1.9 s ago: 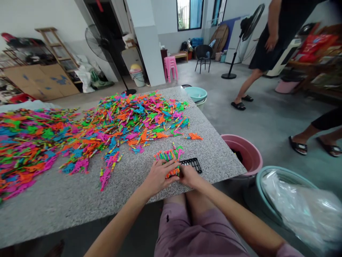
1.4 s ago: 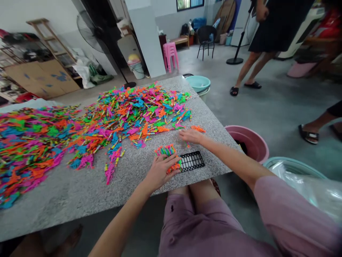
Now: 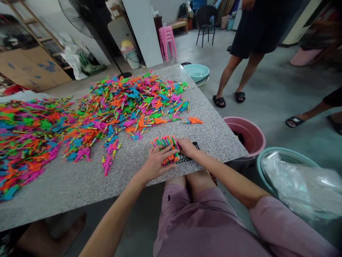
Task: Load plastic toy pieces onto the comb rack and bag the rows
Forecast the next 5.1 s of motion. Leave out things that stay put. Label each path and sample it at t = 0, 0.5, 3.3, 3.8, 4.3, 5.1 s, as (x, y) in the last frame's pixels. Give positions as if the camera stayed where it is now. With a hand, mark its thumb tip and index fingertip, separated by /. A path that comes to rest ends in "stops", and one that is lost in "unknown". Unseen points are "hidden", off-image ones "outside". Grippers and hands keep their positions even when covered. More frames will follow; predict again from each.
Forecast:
orange toy piece: (194, 121) (194, 121) hidden hidden (170, 149) (167, 153)

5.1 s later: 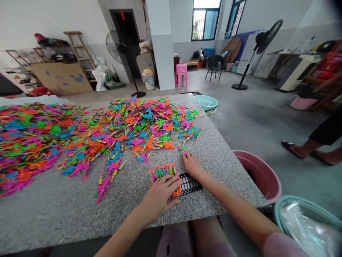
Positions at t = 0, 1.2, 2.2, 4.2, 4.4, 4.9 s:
green and pink toy pieces: (183, 150) (179, 173) (179, 173) hidden hidden hidden
blue toy piece: (193, 133) (193, 133) (193, 133) (193, 133) (193, 133) (199, 138)
left hand: (179, 201)/(184, 182) (180, 200)/(186, 181) (181, 193)/(185, 180) (184, 193)/(186, 180) (181, 192)/(185, 180) (179, 194)/(185, 182)
right hand: (185, 160)/(182, 153) (178, 178)/(177, 177) (176, 176)/(175, 177) unknown

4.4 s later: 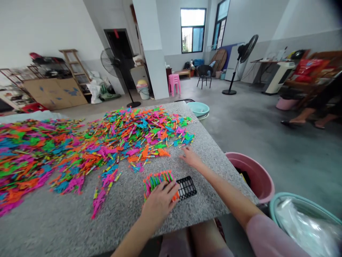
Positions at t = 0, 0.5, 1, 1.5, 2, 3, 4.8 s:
blue toy piece: (187, 141) (192, 144) (193, 151) (183, 174) (179, 179) (175, 178) (175, 178)
right hand: (180, 159)/(180, 153) (196, 154)/(194, 152) (199, 158)/(200, 152) (178, 183)/(177, 181) (179, 185)/(174, 184) (189, 151)/(187, 150) (182, 183)/(183, 179)

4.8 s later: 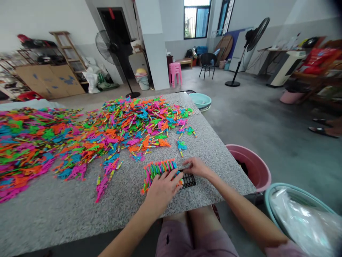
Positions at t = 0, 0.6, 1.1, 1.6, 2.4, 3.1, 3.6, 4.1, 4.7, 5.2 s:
green and blue toy pieces: (182, 146) (187, 156) (182, 167) (178, 170) (182, 170) hidden hidden hidden hidden hidden
green and blue toy pieces: (190, 131) (190, 131) (190, 131) (190, 131) (204, 172) (188, 172) (175, 172) stops
orange toy piece: (164, 143) (164, 143) (164, 143) (164, 143) (164, 143) (164, 143) (164, 143) (164, 143) (175, 145) (182, 155)
right hand: (181, 172)/(182, 168) (187, 165)/(188, 165) (180, 171)/(177, 169) (179, 168)/(175, 163) (193, 179)/(191, 178) unknown

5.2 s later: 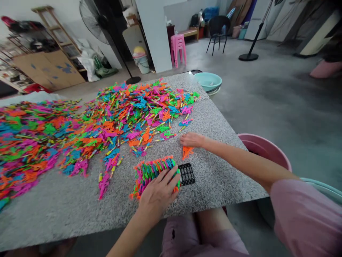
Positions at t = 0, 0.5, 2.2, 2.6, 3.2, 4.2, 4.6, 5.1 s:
orange toy piece: (186, 151) (204, 177) (179, 163) (178, 165) (176, 169) (176, 169) hidden hidden
pink and blue toy pieces: (185, 124) (185, 124) (185, 124) (185, 124) (194, 140) (183, 178) (176, 169) hidden
green and pink toy pieces: (167, 135) (167, 135) (167, 135) (167, 135) (167, 135) (167, 135) (167, 135) (181, 141)
left hand: (177, 185)/(180, 176) (180, 186)/(181, 175) (178, 186)/(182, 172) (179, 188)/(187, 177) (180, 188)/(185, 180) (185, 187)/(187, 175) (183, 188)/(185, 176) (182, 185)/(186, 175)
right hand: (184, 141)/(184, 145) (192, 181)/(190, 180) (176, 165)/(176, 163) (178, 158)/(173, 150) (201, 143)/(200, 144) (183, 183)/(180, 172) (170, 148)/(165, 138) (186, 147)/(183, 144)

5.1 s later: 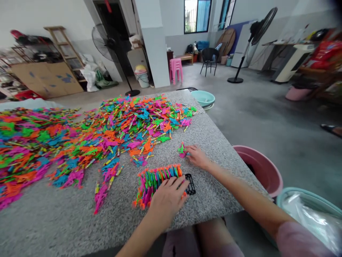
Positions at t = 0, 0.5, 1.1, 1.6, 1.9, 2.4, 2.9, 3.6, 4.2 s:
green and pink toy pieces: (182, 151) (197, 157) (184, 169) (182, 170) (181, 170) (181, 170) hidden hidden hidden
green toy piece: (164, 139) (164, 139) (164, 139) (164, 139) (160, 139) (174, 154) (190, 178) (186, 182) hidden
right hand: (187, 156)/(184, 153) (195, 165)/(195, 163) (182, 176)/(178, 170) unknown

